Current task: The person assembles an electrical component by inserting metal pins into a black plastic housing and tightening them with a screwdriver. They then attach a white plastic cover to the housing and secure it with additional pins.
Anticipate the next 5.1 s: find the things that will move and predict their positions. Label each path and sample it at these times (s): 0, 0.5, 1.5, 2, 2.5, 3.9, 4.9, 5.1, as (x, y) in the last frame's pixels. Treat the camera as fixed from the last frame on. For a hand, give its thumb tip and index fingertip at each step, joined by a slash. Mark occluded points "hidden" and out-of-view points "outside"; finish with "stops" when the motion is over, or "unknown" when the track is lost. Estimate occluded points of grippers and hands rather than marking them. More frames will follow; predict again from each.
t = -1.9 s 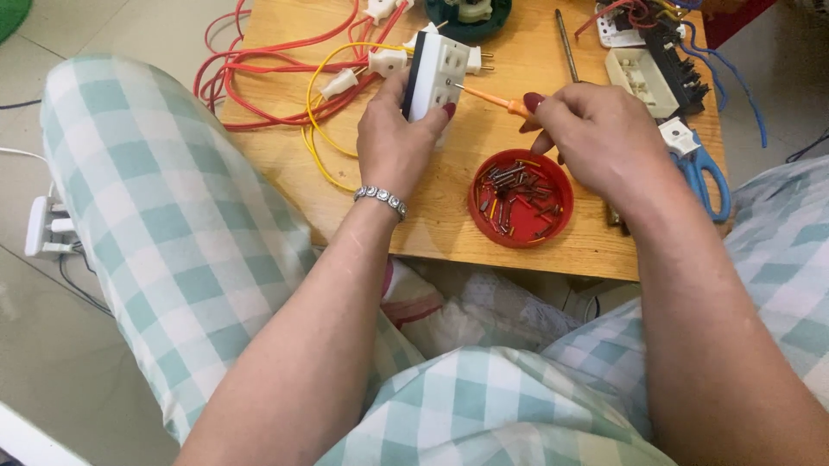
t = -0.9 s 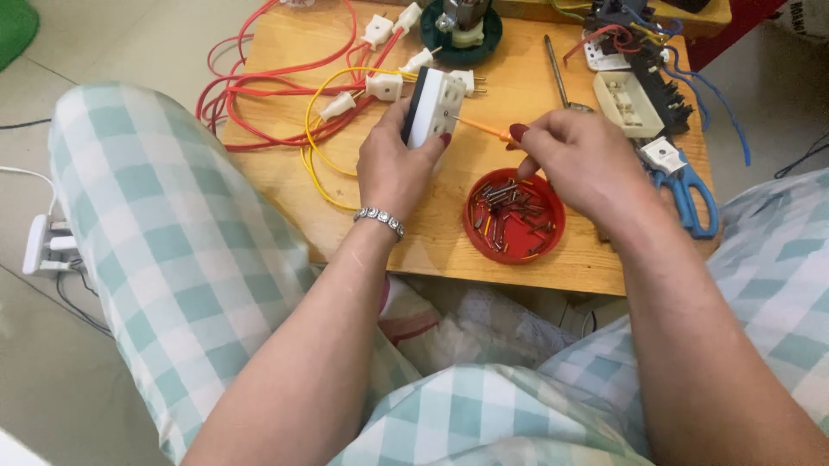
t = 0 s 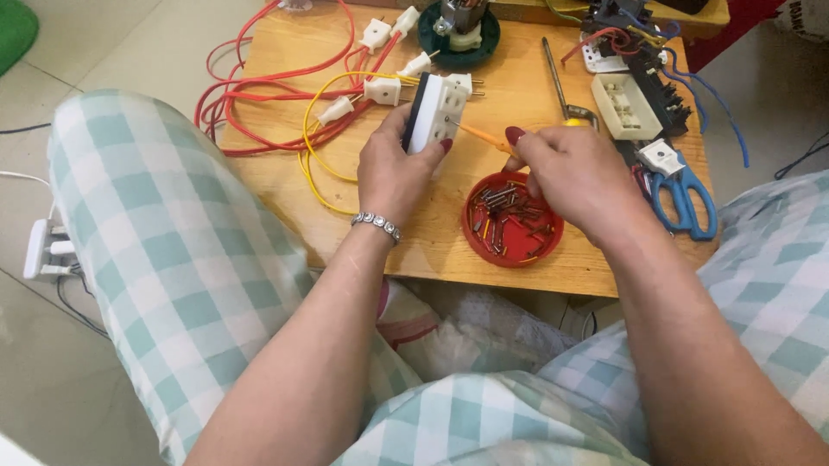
white and black socket block: (434, 115) (435, 115) (443, 115) (443, 118) (439, 116) (441, 121) (450, 119) (449, 120)
small orange screwdriver: (505, 146) (508, 139) (510, 156) (501, 156) (502, 156) (498, 161) (510, 166) (493, 161)
left hand: (444, 143)/(413, 108) (447, 140)/(416, 107) (446, 150)/(429, 108) (446, 155)/(429, 113) (441, 153)/(425, 106) (446, 156)/(426, 113) (449, 157)/(438, 108) (447, 161)/(434, 113)
right hand: (526, 152)/(515, 179) (522, 154)/(520, 145) (523, 144)/(506, 165) (509, 160)/(504, 163) (501, 168)/(497, 146) (499, 174)/(486, 161) (521, 151)/(490, 157) (500, 162)/(485, 160)

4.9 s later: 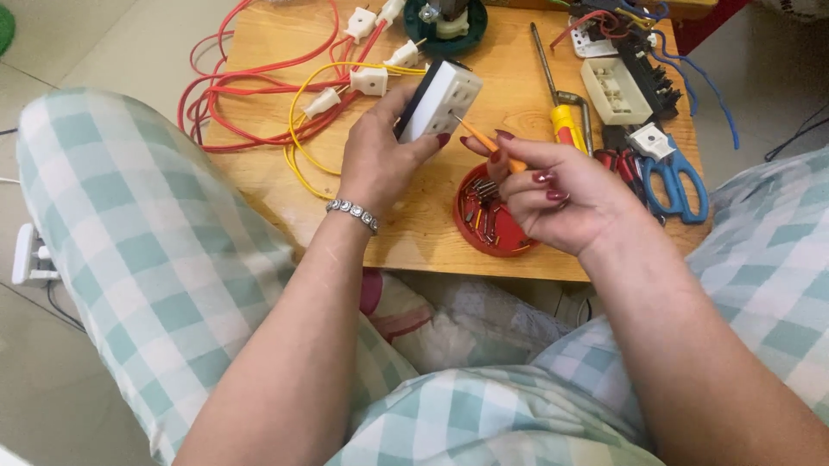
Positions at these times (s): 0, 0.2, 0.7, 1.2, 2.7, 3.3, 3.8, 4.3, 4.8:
small orange screwdriver: (499, 151) (482, 147) (488, 143) (479, 146) (484, 151) (498, 169) (482, 143) (479, 147) (487, 161)
right hand: (510, 136)/(478, 142) (489, 147)/(474, 145) (495, 154)/(490, 140) (487, 155)/(481, 148) (495, 165)/(477, 150) (488, 151)/(490, 154) (488, 153)/(483, 135) (488, 154)/(477, 141) (487, 156)/(472, 147)

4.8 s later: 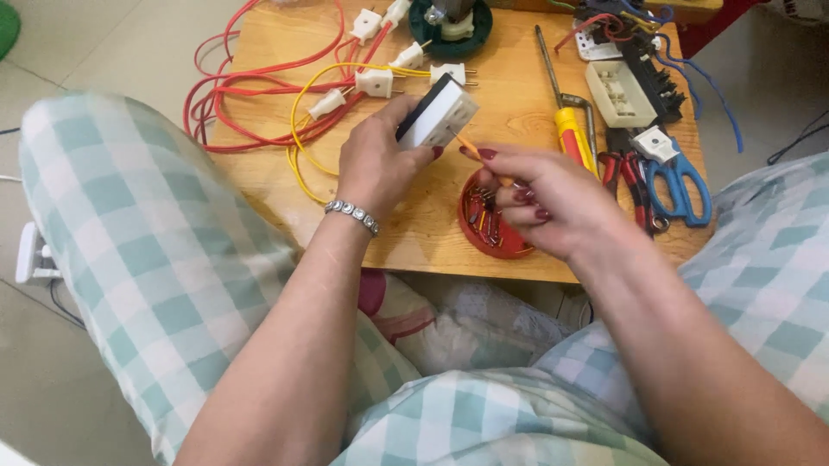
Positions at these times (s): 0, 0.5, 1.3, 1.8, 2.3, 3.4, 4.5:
white and black socket block: (437, 116) (439, 119) (432, 127) (407, 112) (436, 104) (468, 148) (460, 154)
small orange screwdriver: (490, 164) (481, 163) (497, 153) hidden hidden (518, 106) (511, 114)
left hand: (428, 152)/(424, 105) (431, 155)/(424, 107) (449, 137)/(421, 112) (415, 103)/(398, 104) (432, 116)/(426, 99) (479, 145)/(446, 123) (477, 147)/(460, 128)
right hand: (490, 160)/(475, 151) (495, 175)/(468, 160) (493, 137)/(483, 136) (454, 142)/(463, 152) (477, 133)/(476, 135) (494, 117)/(503, 115) (486, 121)/(494, 113)

